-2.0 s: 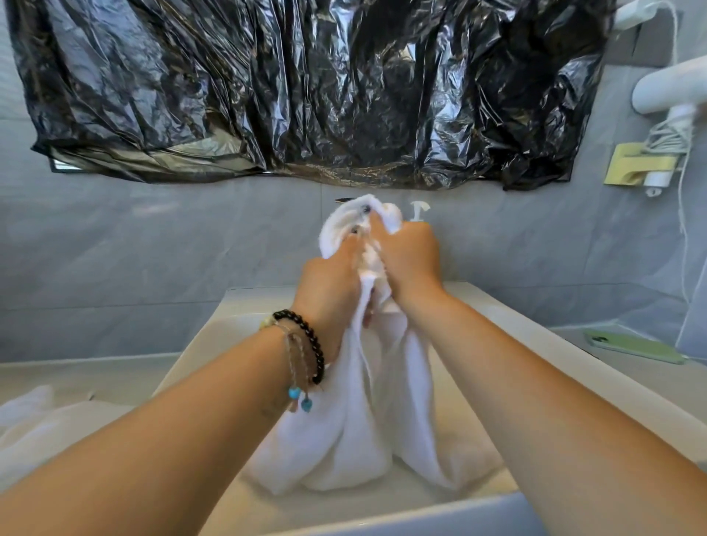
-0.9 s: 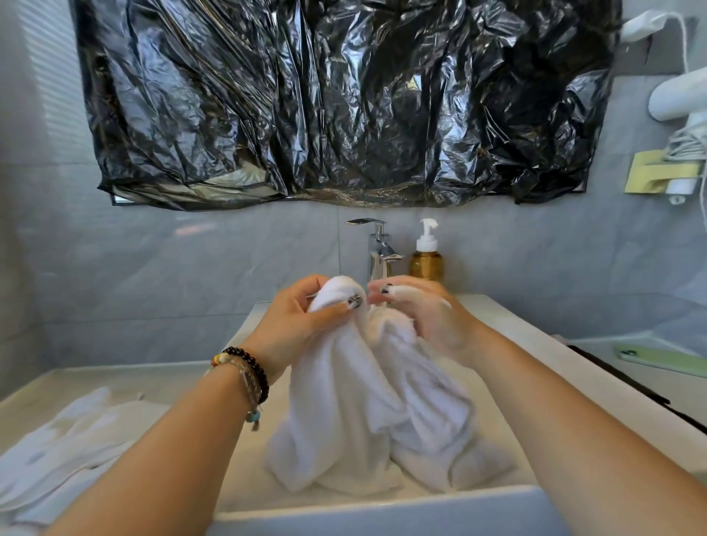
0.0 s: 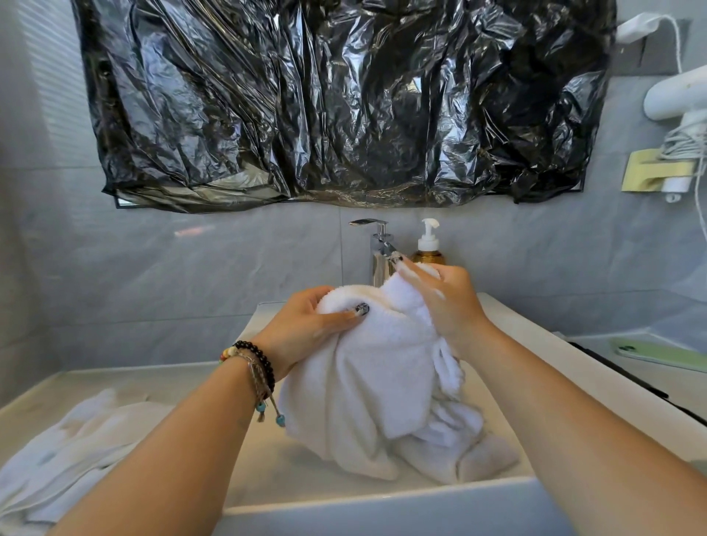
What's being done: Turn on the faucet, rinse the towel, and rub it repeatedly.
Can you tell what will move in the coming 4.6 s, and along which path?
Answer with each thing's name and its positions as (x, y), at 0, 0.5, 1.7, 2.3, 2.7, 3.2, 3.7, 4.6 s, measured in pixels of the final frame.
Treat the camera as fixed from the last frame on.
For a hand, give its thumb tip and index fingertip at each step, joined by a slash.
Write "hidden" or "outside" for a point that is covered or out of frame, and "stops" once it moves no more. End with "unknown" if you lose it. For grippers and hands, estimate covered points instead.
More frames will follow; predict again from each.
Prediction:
white towel: (381, 381) (392, 380) (376, 350) (384, 357) (378, 365) (392, 378) (377, 404) (371, 443)
left hand: (361, 316)/(359, 306) (369, 343)/(350, 331) (354, 275)/(362, 253) (334, 244)/(353, 256) (347, 257)/(343, 263) (386, 249)/(393, 278) (346, 282)/(363, 314) (315, 316)/(328, 336)
right hand: (397, 261)/(417, 292) (454, 238)/(475, 274) (364, 271)/(357, 275) (357, 265)/(395, 286) (376, 252)/(386, 263) (390, 240)/(389, 268) (363, 275)/(363, 311) (343, 301)/(360, 364)

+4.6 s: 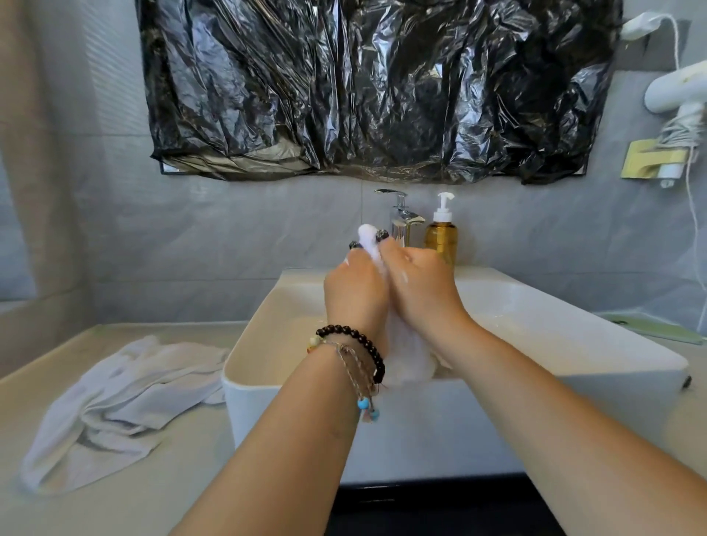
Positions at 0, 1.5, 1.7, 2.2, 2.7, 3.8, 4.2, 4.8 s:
white towel: (403, 348) (393, 347) (380, 357) (376, 360) (376, 346) (373, 364) (404, 333) (397, 312)
left hand: (359, 248)/(369, 265) (369, 291)/(383, 301) (363, 285)/(369, 295) (361, 292)/(374, 307) (367, 297)/(394, 311) (363, 293)/(382, 309) (345, 250)/(359, 266) (366, 239)/(368, 226)
right hand: (382, 237)/(397, 284) (388, 268)/(390, 301) (371, 271)/(368, 305) (371, 275)/(370, 316) (391, 277)/(381, 304) (378, 276)/(368, 309) (396, 265)/(422, 294) (438, 221)/(452, 238)

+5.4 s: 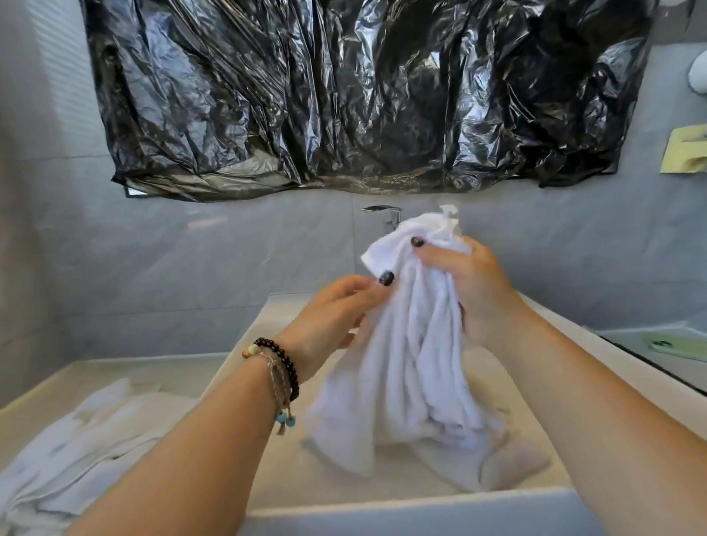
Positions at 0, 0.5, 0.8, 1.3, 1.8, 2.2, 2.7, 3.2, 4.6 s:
white towel: (414, 359) (424, 392) (414, 375) (431, 378) (438, 371) (467, 367) (424, 410) (444, 381) (420, 400)
left hand: (403, 289)/(401, 291) (399, 297)/(400, 307) (378, 286)/(377, 297) (371, 259)/(389, 278) (379, 232)/(386, 251) (417, 264)/(445, 284) (385, 274)/(392, 288) (384, 252)/(405, 268) (395, 332)/(364, 312)
right hand: (408, 250)/(406, 243) (502, 299)/(548, 317) (393, 265)/(411, 298) (419, 236)/(445, 270) (414, 239)/(411, 260) (474, 223)/(476, 250) (388, 259)/(389, 294) (411, 241)/(434, 277) (419, 216)/(424, 217)

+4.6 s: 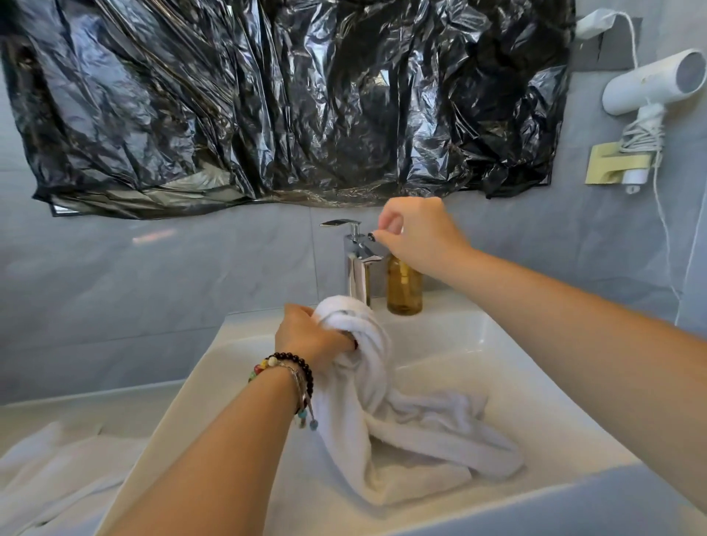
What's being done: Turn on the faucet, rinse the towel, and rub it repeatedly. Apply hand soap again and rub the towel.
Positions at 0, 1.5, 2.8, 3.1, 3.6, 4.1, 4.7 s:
white towel: (387, 414) (392, 413) (382, 386) (371, 340) (352, 416) (361, 353) (388, 431)
left hand: (358, 348)/(327, 328) (353, 303)/(364, 319) (310, 292)/(297, 331) (295, 228)/(279, 258) (271, 319)/(266, 349) (217, 257)/(211, 258) (369, 457)/(368, 408)
right hand: (375, 231)/(380, 232) (361, 362)/(362, 326) (380, 308)/(401, 318) (407, 225)/(429, 232) (409, 382)/(409, 407) (458, 247)/(459, 228) (401, 452)/(384, 384)

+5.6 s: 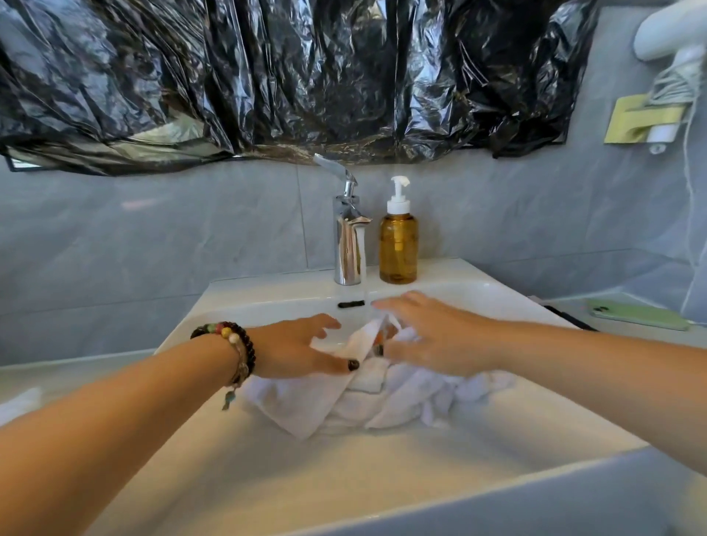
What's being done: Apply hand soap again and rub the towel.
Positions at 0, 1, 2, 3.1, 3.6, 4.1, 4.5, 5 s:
white towel: (370, 387) (366, 361) (391, 415) (369, 381) (373, 383) (389, 383) (393, 379) (370, 382)
left hand: (361, 357)/(347, 329) (348, 353)/(331, 360) (357, 367)/(347, 361) (335, 291)/(344, 287) (345, 315)/(352, 318) (371, 272)/(380, 293) (355, 262)/(360, 279) (320, 284)/(320, 300)
right hand: (376, 347)/(370, 301) (379, 349)/(377, 337) (376, 358)/(381, 361) (353, 294)/(359, 298) (364, 260)/(356, 272) (395, 264)/(397, 284) (384, 284)/(390, 294) (359, 273)/(362, 285)

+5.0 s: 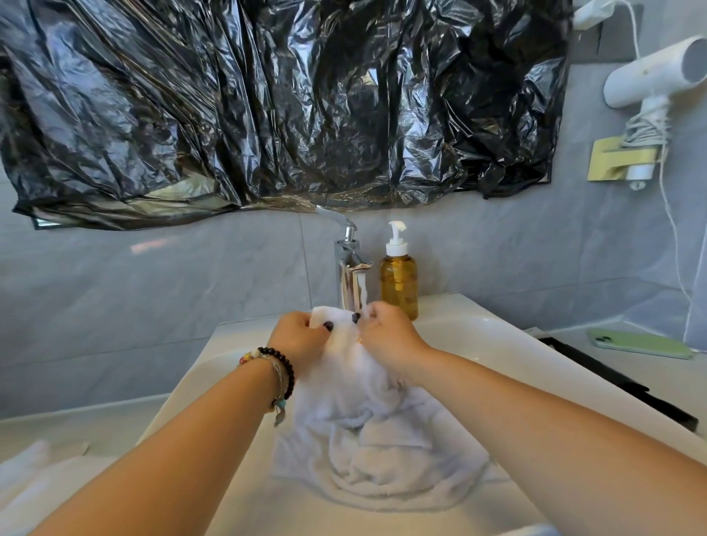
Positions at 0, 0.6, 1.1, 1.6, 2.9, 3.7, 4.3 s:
white towel: (376, 425) (394, 439) (396, 425) (397, 437) (378, 450) (373, 397) (383, 418)
left hand: (324, 326)/(324, 343) (367, 368)/(363, 337) (320, 347)/(295, 369) (333, 388)/(332, 400) (326, 423)/(315, 395) (286, 306)/(271, 293) (295, 367)/(288, 315)
right hand: (362, 315)/(365, 327) (398, 384)/(398, 374) (462, 342)/(465, 344) (420, 371)/(438, 383) (380, 431)/(403, 434) (454, 311)/(444, 291) (465, 367)/(468, 337)

